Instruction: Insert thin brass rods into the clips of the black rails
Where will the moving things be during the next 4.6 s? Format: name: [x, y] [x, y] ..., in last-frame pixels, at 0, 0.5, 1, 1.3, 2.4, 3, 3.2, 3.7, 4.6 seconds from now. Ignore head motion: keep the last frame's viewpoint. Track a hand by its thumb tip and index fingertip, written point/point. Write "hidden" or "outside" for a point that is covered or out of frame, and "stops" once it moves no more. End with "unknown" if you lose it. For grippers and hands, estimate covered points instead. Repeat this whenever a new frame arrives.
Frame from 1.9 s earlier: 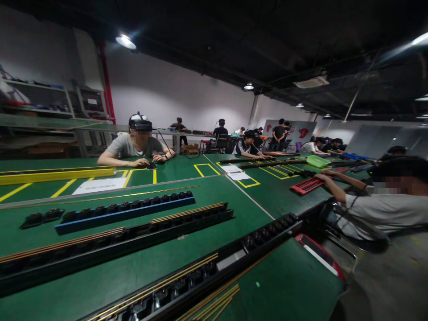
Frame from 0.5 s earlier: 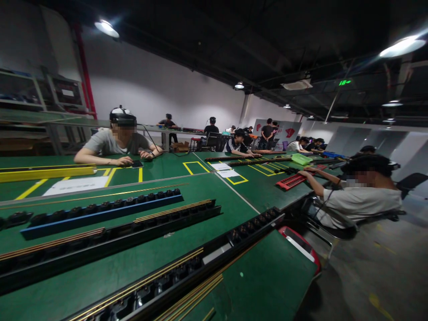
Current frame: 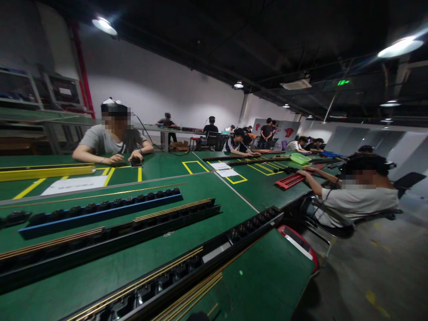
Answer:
bunch of thin brass rods: [139, 284] [133, 289] [150, 285] [148, 288] [147, 287] [141, 292] [142, 291] [139, 293] [138, 292]

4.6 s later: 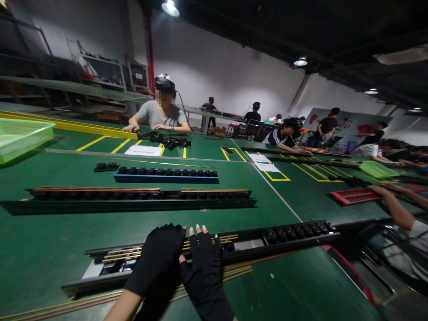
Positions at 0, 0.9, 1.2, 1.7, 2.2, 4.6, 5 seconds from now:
left hand: [183, 239]/[184, 236] [178, 239]/[183, 235] [179, 239]/[180, 239] [178, 240]/[181, 238] [178, 238]/[180, 240] [181, 220]/[183, 216] [181, 230]/[182, 234]
right hand: [181, 253]/[190, 230] [210, 227]/[219, 210] [213, 229]/[216, 214] [211, 224]/[213, 211] [204, 229]/[200, 219] [189, 224]/[186, 227] [188, 225]/[185, 229]

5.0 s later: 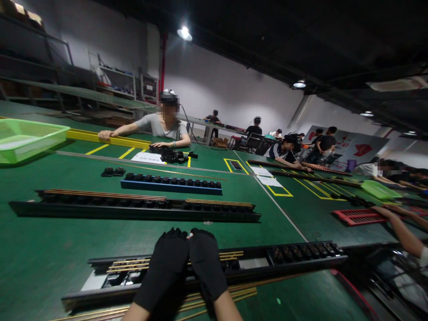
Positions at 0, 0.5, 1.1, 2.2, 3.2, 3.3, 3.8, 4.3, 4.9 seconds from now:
left hand: [186, 242]/[186, 247] [177, 242]/[181, 239] [180, 240]/[181, 243] [159, 234]/[161, 233] [148, 233]/[151, 235] [140, 237]/[143, 237] [127, 242]/[137, 232] [150, 236]/[146, 242] [153, 231]/[149, 236]

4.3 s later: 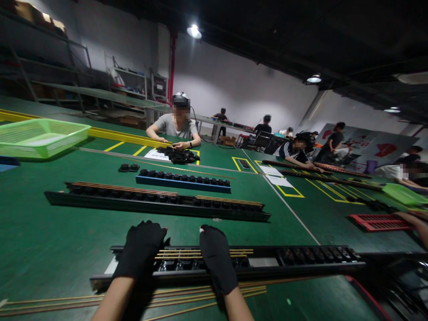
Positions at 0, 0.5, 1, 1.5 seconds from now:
left hand: [163, 229]/[160, 234] [166, 225]/[163, 228] [179, 235]/[181, 236] [187, 231]/[187, 232]

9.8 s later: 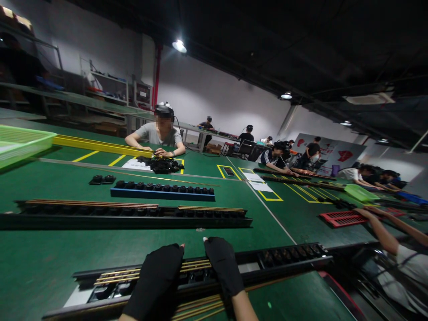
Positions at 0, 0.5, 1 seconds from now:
right hand: [208, 240]/[207, 248] [207, 239]/[207, 247] [194, 270]/[191, 251]

